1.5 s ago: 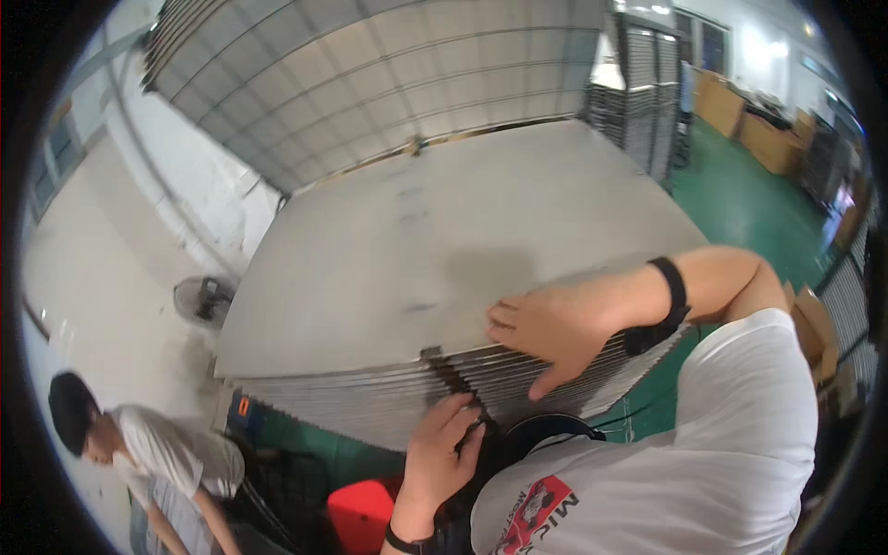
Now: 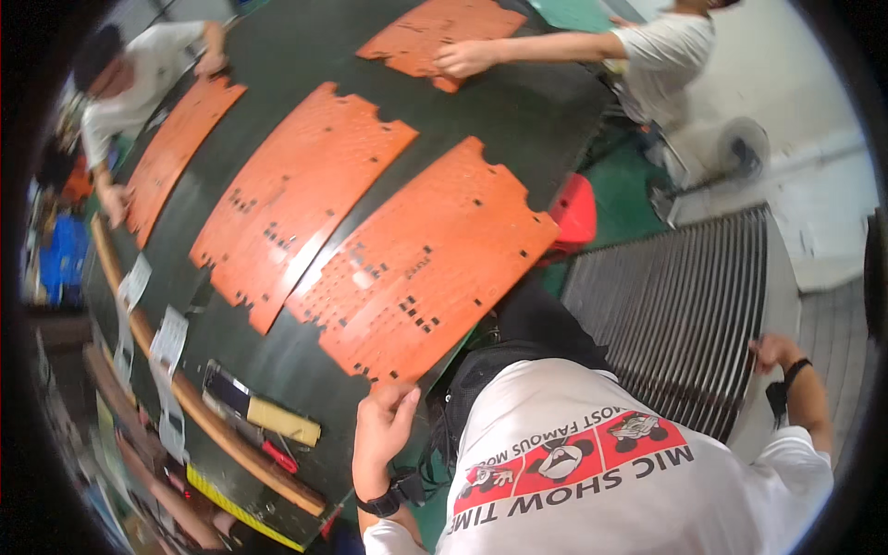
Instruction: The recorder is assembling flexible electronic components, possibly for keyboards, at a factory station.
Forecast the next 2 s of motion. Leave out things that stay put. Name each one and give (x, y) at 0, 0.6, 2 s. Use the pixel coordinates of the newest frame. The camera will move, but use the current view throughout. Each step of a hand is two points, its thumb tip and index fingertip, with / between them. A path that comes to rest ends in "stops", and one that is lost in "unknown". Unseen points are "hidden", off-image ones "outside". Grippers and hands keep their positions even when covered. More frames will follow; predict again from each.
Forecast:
left hand: (413, 394)/(412, 391) (511, 400)/(508, 413) (432, 390)/(418, 386)
right hand: (749, 353)/(757, 370) (725, 172)/(725, 169) (751, 350)/(742, 364)

